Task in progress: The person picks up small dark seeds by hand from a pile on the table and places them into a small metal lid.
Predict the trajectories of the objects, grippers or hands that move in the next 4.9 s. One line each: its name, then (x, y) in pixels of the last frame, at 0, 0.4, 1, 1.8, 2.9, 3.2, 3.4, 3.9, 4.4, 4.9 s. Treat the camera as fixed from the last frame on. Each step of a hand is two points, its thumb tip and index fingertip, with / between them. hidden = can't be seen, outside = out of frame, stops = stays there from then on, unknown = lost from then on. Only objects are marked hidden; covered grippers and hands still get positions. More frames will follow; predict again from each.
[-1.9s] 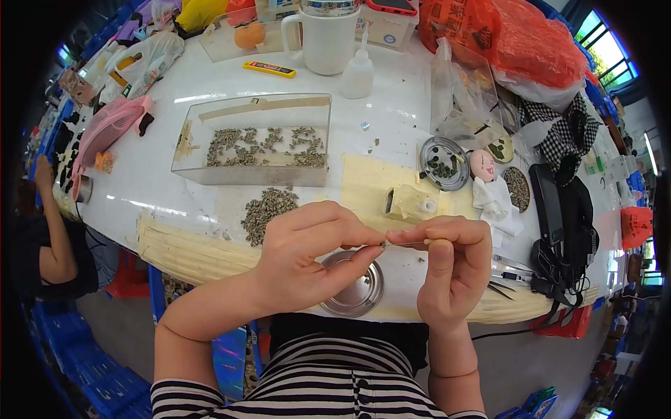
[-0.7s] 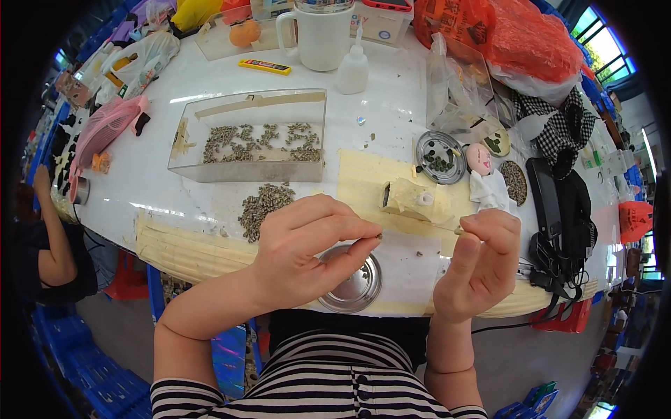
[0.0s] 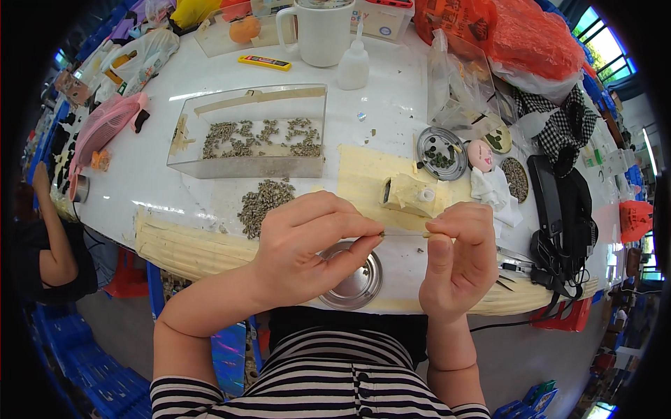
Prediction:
small dark seed-like piece: (382, 235) (382, 235) (380, 235) (387, 253) (387, 248) (375, 242) (379, 235) (378, 241) stops
thin needle applicator with wooden handle: (421, 235) (422, 235) (435, 197) stops
right hand: (418, 233)/(430, 228) (421, 233)/(432, 228) (425, 219)/(436, 203) (384, 261)/(387, 250) (376, 256)/(383, 246) (373, 255)/(384, 241) (378, 249)/(389, 233) (375, 256)/(385, 239) (378, 252)/(390, 239) (372, 252)/(380, 231)

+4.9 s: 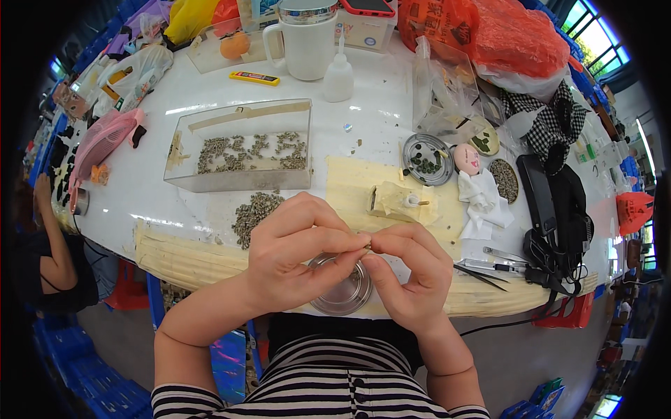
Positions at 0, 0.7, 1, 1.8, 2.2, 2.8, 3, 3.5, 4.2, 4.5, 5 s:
thin needle applicator with wooden handle: (420, 202) (420, 202) (420, 202) (420, 202) (420, 202) (420, 202) (420, 202) (418, 248) (411, 247) (412, 246) (435, 209)
right hand: (360, 257)/(367, 237) (367, 255)/(378, 245) (365, 257)/(375, 241) (365, 261)/(377, 250) (365, 257)/(375, 239) (435, 207)/(445, 194) (421, 208)/(432, 199) (417, 246)/(429, 239) (406, 244)/(420, 239) (408, 243)/(420, 240) (440, 210)/(450, 211)

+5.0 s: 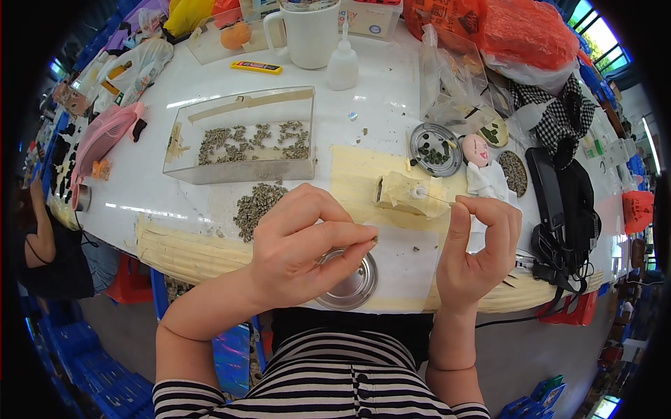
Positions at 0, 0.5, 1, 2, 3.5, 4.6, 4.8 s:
small dark seed-like piece: (375, 239) (376, 251) (377, 252) stops
thin needle applicator with wooden handle: (443, 201) (426, 196) stops
left hand: (358, 241)/(370, 231) (366, 264)/(388, 257) (362, 252)/(376, 240) (362, 250)/(376, 242) (364, 255)/(378, 246) stops
right hand: (449, 202)/(460, 204) (384, 262)/(388, 251) (372, 259)/(385, 249) (379, 257)/(388, 248) (375, 261)/(390, 253) (374, 262)/(388, 252) (372, 259)/(385, 246)

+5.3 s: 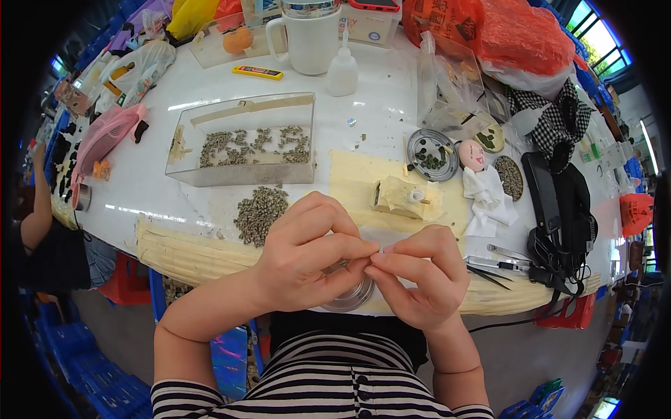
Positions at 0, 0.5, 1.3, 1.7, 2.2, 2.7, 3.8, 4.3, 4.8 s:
thin needle applicator with wooden handle: (421, 200) (421, 200) (421, 200) (421, 200) (421, 200) (421, 200) (437, 204) (418, 249) (417, 248)
right hand: (368, 265)/(382, 257) (378, 253)/(381, 250) (378, 256)/(385, 247) (379, 258)/(385, 252) (385, 253)/(387, 252) (384, 249)/(388, 249) (440, 210)/(450, 206) (419, 247)/(430, 241) (416, 245)/(427, 240)

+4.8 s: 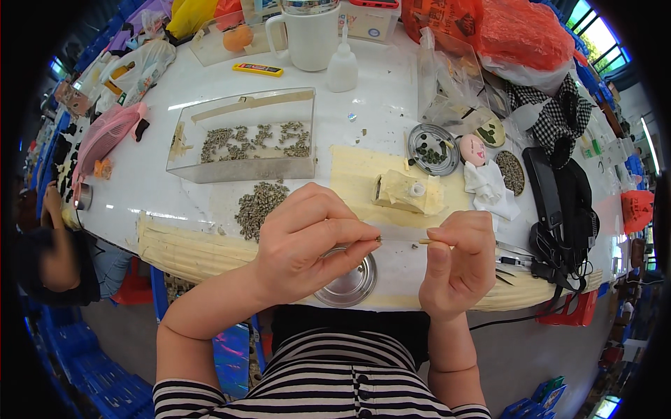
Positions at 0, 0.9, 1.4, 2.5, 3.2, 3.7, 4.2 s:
small dark seed-like piece: (379, 239) (377, 237) (383, 244) (412, 227) (395, 237) (389, 216) (381, 194)
thin needle applicator with wooden handle: (418, 241) (439, 196) (422, 193) stops
round shiny metal lid: (345, 275) (345, 275) (345, 275) (345, 275) (345, 275) (345, 275) (361, 264)
right hand: (417, 239)/(429, 234) (445, 199)/(458, 192) (373, 253)/(378, 239) (401, 236)/(412, 227) (385, 246)/(395, 231) (384, 264)/(392, 247) (349, 291)/(366, 240)

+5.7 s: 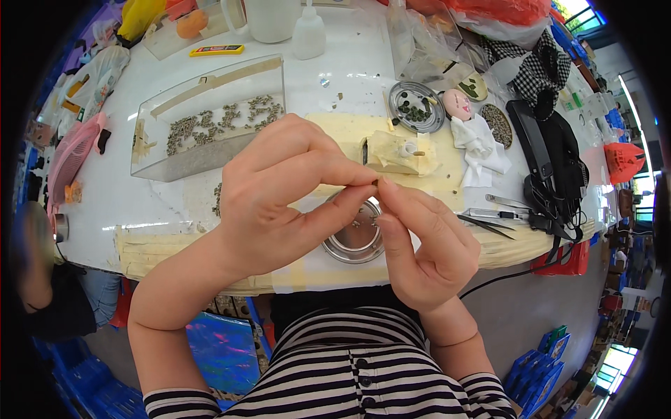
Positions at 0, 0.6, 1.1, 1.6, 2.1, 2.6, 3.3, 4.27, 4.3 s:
small dark seed-like piece: (375, 183) (387, 214) (392, 213) (386, 198) (393, 211) (388, 198) (389, 201) (395, 210) (393, 207)
left hand: (357, 189)/(366, 173) (363, 215)/(378, 205) (367, 213)/(382, 202) (366, 204)/(378, 190) (368, 214)/(387, 199) (364, 203)/(380, 190) (366, 208)/(381, 192) (371, 212)/(384, 199) (370, 212)/(383, 198)
right hand: (376, 213)/(382, 179) (378, 231)/(388, 207) (388, 224)/(379, 207) (385, 221)/(390, 197) (390, 217)/(385, 200) (388, 220)/(393, 201) (385, 220)/(393, 199) (394, 220)/(403, 204) (397, 220)/(404, 203)

